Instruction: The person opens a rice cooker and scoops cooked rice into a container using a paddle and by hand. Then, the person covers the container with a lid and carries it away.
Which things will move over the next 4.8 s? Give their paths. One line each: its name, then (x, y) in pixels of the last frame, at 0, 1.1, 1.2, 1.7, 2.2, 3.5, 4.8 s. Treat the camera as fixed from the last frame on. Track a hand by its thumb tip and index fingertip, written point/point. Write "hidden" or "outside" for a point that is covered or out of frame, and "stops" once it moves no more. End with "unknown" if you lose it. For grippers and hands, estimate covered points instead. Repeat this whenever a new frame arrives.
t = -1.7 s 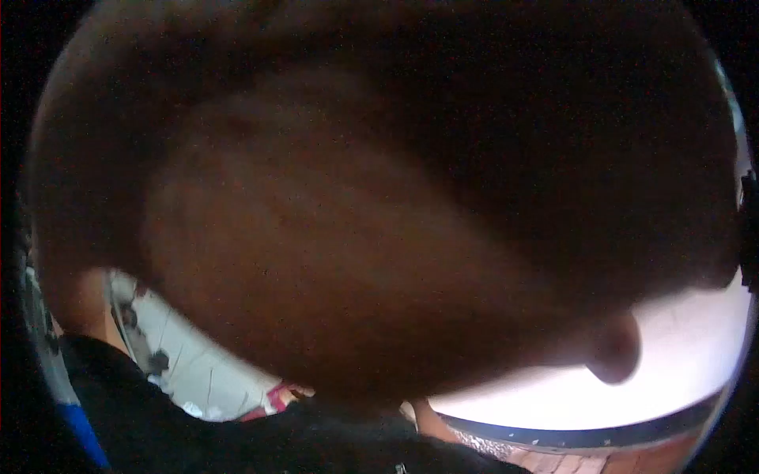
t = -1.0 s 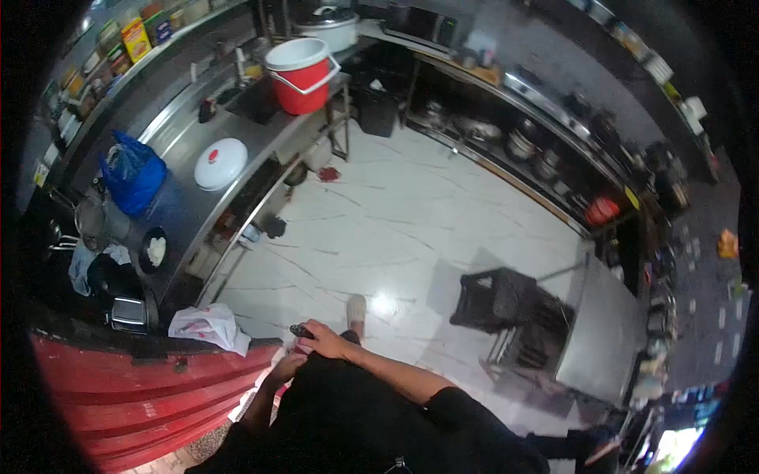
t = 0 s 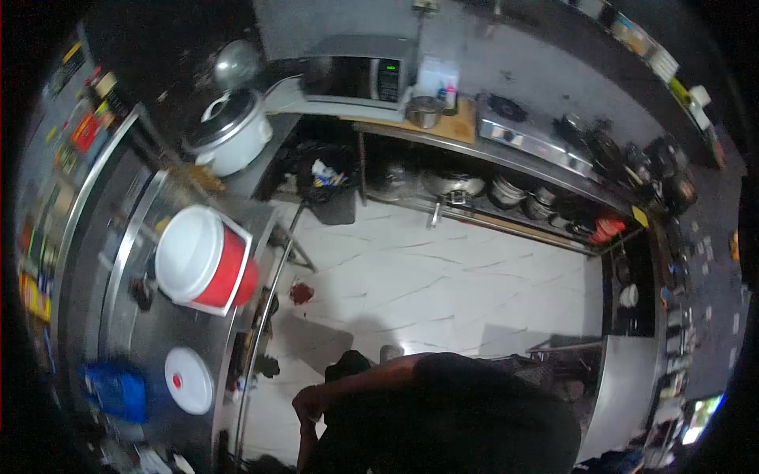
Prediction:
red bucket with white interior: (204, 261) (204, 261) (204, 261) (204, 261) (195, 266) (208, 167) (208, 165)
metal rice cooker lid: (222, 116) (222, 116) (222, 116) (212, 112) (255, 68) (250, 78) (250, 78)
wooden rice paddle: hidden hidden hidden hidden (234, 115) (230, 119) (205, 142)
left hand: (321, 394)/(321, 387) (273, 280)/(279, 277) (272, 287)/(280, 283) (232, 315)/(234, 316) (196, 263)/(198, 279) (192, 161)/(186, 179) (214, 126)/(196, 138)
right hand: (312, 420)/(300, 418) (232, 119)/(228, 123) (218, 98)/(214, 99) (209, 88)/(201, 87) (254, 55)/(252, 53) (230, 95)/(228, 96) (202, 126)/(202, 128)

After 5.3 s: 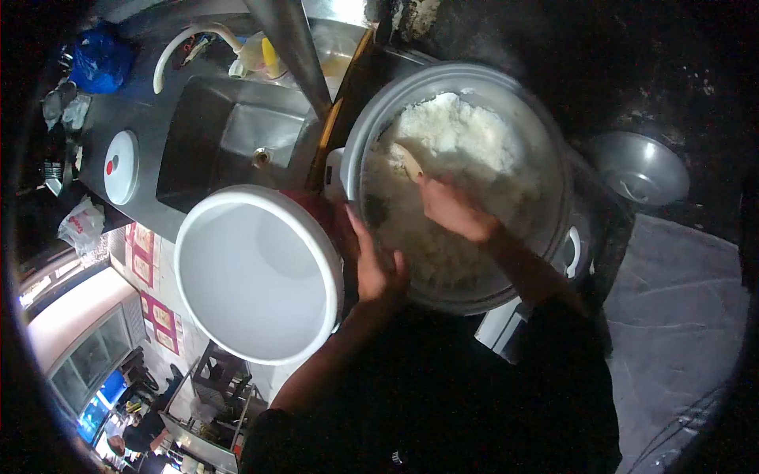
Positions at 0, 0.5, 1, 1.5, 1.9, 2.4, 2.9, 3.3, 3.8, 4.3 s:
wooden rice paddle: (410, 166) (406, 175) (415, 171) (410, 165) (398, 196) (408, 213) (264, 246) (418, 166) (472, 213) hidden
left hand: (394, 253)/(351, 210) (394, 254)/(353, 211) (388, 254)/(349, 209) (382, 248)/(365, 234) (387, 251)/(374, 242) (386, 249)/(375, 235) (390, 257)/(370, 235) (389, 249)/(364, 235) (383, 244)/(370, 233) (398, 246)/(396, 248)
right hand: (424, 188)/(425, 190) (408, 207)/(411, 213) (423, 190)/(432, 199) (435, 172)/(429, 166) (420, 214)/(412, 203) (432, 227)/(424, 223) (319, 300)/(287, 268) (461, 215)/(462, 206) (496, 225)/(497, 222) (456, 216)/(458, 213)

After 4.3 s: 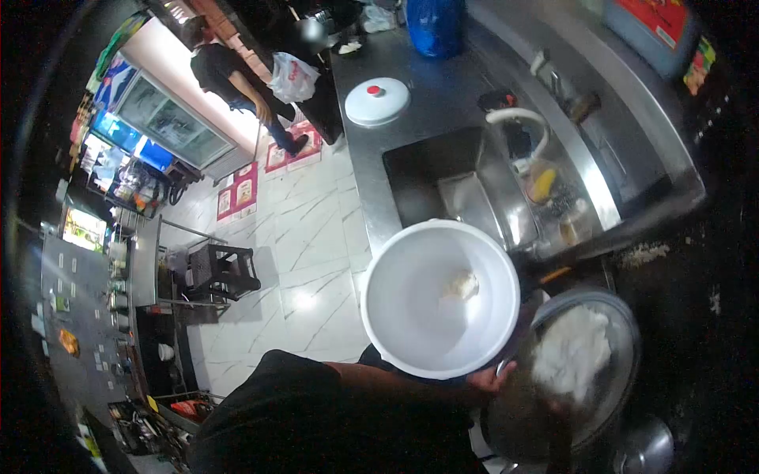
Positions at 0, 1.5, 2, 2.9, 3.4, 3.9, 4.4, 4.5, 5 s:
wooden rice paddle: hidden (566, 373) (528, 314) (542, 411) (537, 408) (529, 414) (542, 417) (544, 416) (535, 401)
left hand: (512, 365)/(505, 365) (509, 362)/(502, 368) (510, 365)/(495, 366) (500, 371)/(499, 366) (495, 371)/(495, 357) (494, 370)/(490, 347) (504, 374)/(501, 345) (504, 375)/(500, 345) (505, 372)/(499, 354)
right hand: (546, 381)/(547, 381) (564, 384)/(566, 376) (529, 367)/(553, 331) (542, 419)/(543, 419) (519, 421)/(540, 416) (511, 427)/(538, 411) (528, 427)/(546, 427) (531, 427)/(548, 428) (555, 409)/(560, 400)

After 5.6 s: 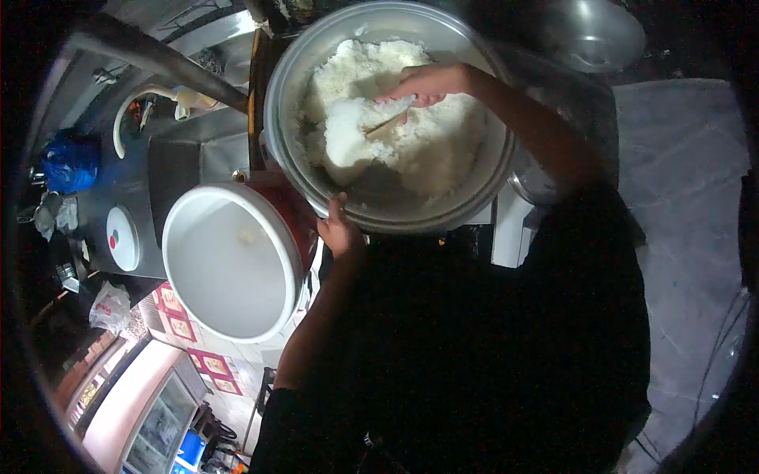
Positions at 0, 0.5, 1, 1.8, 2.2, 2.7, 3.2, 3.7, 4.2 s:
wooden rice paddle: (384, 126) (425, 166) (430, 163) (217, 204) (214, 154) (371, 174) (378, 162) (209, 286) (370, 107)
left hand: (339, 196)/(343, 199) (343, 196)/(347, 203) (348, 198)/(353, 205) (344, 199)/(352, 201) (342, 197)/(357, 206) (341, 196)/(349, 193) (327, 212)/(339, 199) (334, 241)/(341, 227) (344, 217)/(347, 211)
right hand: (385, 102)/(404, 117) (435, 186)/(441, 155) (445, 180)/(454, 143) (247, 211)/(215, 174) (267, 166)/(244, 147) (385, 178)/(383, 164) (374, 182)/(399, 155) (225, 296)/(219, 260) (402, 105)/(403, 94)

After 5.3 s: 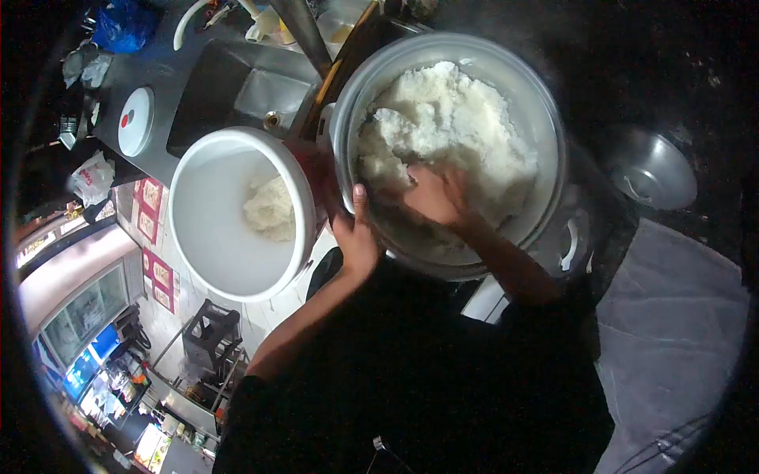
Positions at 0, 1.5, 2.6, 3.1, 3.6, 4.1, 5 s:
wooden rice paddle: (401, 181) (400, 143) (244, 222) (248, 234) (245, 229) (210, 248) (158, 213)
left hand: (356, 193)/(364, 199) (368, 203)/(364, 186) (222, 298)/(210, 274) (216, 296)/(205, 271) (209, 293)/(200, 268) (198, 300)/(208, 276) (309, 342)/(309, 340)
right hand: (393, 187)/(417, 175) (418, 173)/(422, 159) (245, 211)/(251, 204) (254, 224)/(259, 220) (249, 218)/(252, 215) (212, 233)/(226, 229) (163, 216)/(183, 228)

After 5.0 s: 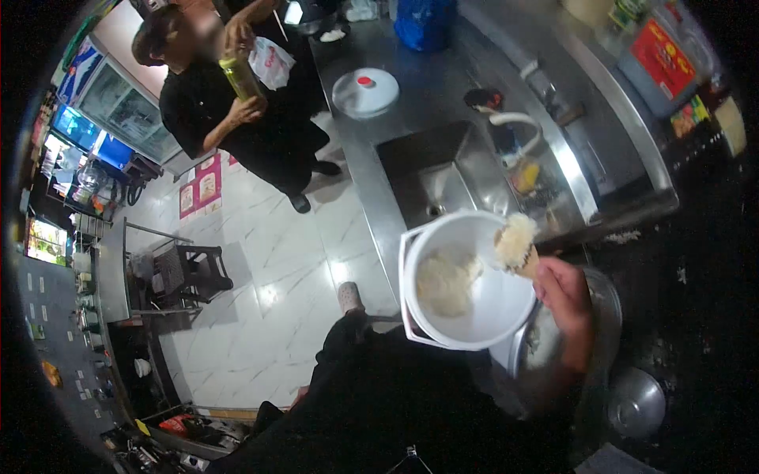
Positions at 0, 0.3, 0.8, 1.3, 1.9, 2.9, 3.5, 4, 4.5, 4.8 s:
wooden rice paddle: (522, 255) (492, 231) (351, 163) (393, 155) (387, 154) (430, 121) (418, 119) (424, 102) (415, 113) (427, 112)
left hand: (320, 381)/(318, 379) (283, 317)/(284, 313) (248, 290)/(253, 293) (263, 284)/(265, 285) (256, 232)/(261, 235) (338, 11)/(341, 14) (353, 12)/(353, 13) (360, 21)/(360, 20) (375, 23)/(374, 24) (369, 10)/(368, 7)
right hand: (540, 268)/(541, 285) (501, 260)/(496, 255) (350, 196)/(346, 185) (385, 168)/(384, 165) (378, 163)/(378, 160) (413, 124)/(416, 126) (397, 121)/(407, 126) (411, 105)/(410, 108) (405, 116)/(401, 117) (410, 116)/(415, 117)

